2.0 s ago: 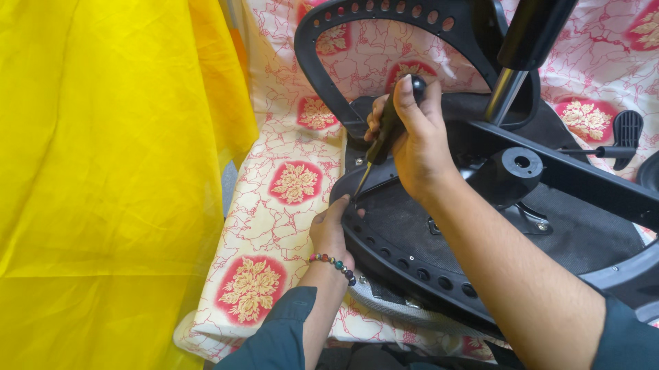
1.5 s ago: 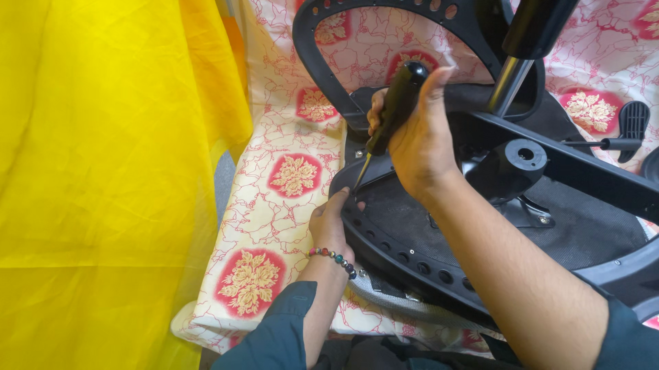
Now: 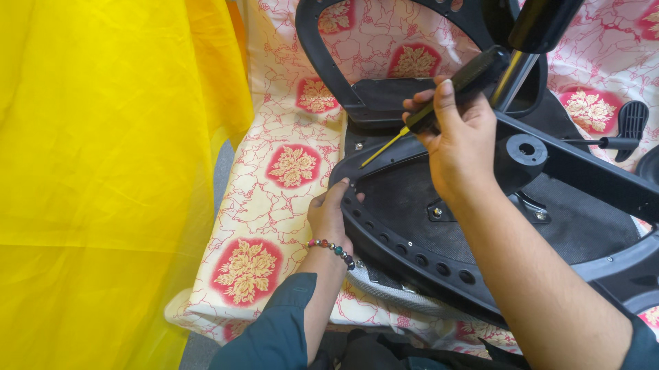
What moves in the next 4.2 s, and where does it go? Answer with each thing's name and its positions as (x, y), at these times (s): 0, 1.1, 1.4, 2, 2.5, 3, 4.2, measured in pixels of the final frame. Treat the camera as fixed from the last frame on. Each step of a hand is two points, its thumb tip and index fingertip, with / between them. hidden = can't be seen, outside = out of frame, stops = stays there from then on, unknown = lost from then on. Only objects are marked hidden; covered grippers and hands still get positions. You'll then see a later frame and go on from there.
black-handled screwdriver: (445, 103) (397, 196) (401, 198) (410, 205) (419, 212) stops
black plastic chair armrest with holes: (412, 257) (409, 255) (401, 260) (400, 261) (411, 256) (410, 255) (426, 237)
left hand: (345, 179)/(340, 188) (339, 175)/(341, 187) (338, 175)/(343, 184) (338, 177)/(341, 187) (339, 177)/(340, 189) (339, 175)/(341, 186) (350, 121)/(351, 127)
right hand: (447, 84)/(439, 82) (382, 199)/(393, 180) (355, 184)/(367, 186) (356, 184)/(361, 181) (418, 149)/(424, 146) (543, 146)/(547, 147) (614, 156)/(635, 147)

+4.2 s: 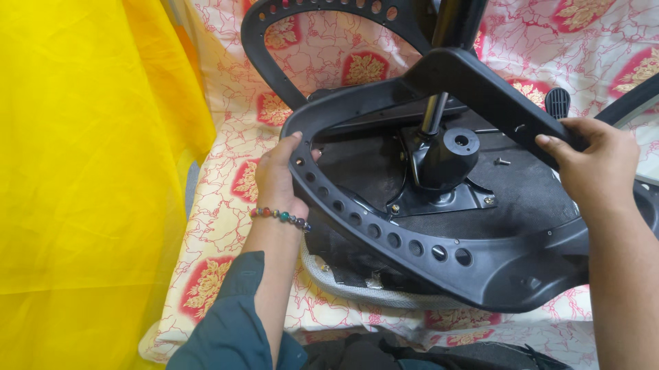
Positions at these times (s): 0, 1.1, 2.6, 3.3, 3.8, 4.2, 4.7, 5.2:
black-handled screwdriver: (366, 208) (366, 208) (366, 208) (366, 208) (366, 208) (366, 208) (393, 215) (404, 193)
black plastic chair armrest with holes: (383, 236) (374, 189) (400, 250) (403, 256) (401, 258) stops
left hand: (296, 135)/(298, 140) (301, 44)/(296, 42) (364, 170)/(361, 178) (372, 176)/(367, 185) (371, 181)/(368, 186) (372, 184)/(368, 188) (370, 185)/(367, 187) (362, 179)/(363, 188)
right hand: (540, 142)/(557, 132) (566, 162)/(587, 167) (579, 216)/(601, 222) (574, 223)/(599, 229) (554, 217)/(589, 200) (438, 239)/(439, 211) (406, 226)/(402, 204) (438, 215)/(433, 237)

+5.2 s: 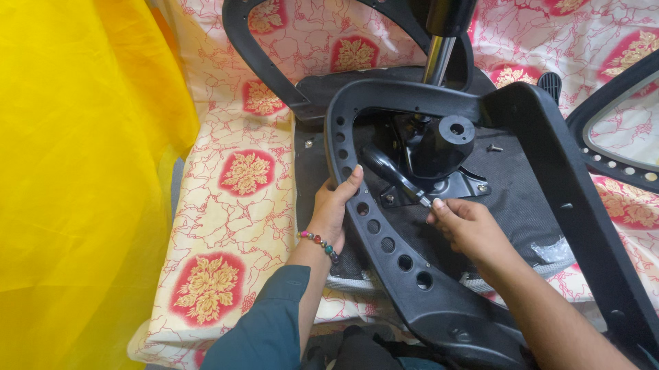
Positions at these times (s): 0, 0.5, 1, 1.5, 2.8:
black-handled screwdriver: (404, 184) (457, 146) (448, 140) (434, 156) (403, 157)
right hand: (434, 204)/(429, 226) (406, 173)/(405, 169) (388, 181)/(386, 173) (381, 184)/(379, 174) (379, 191)/(365, 172)

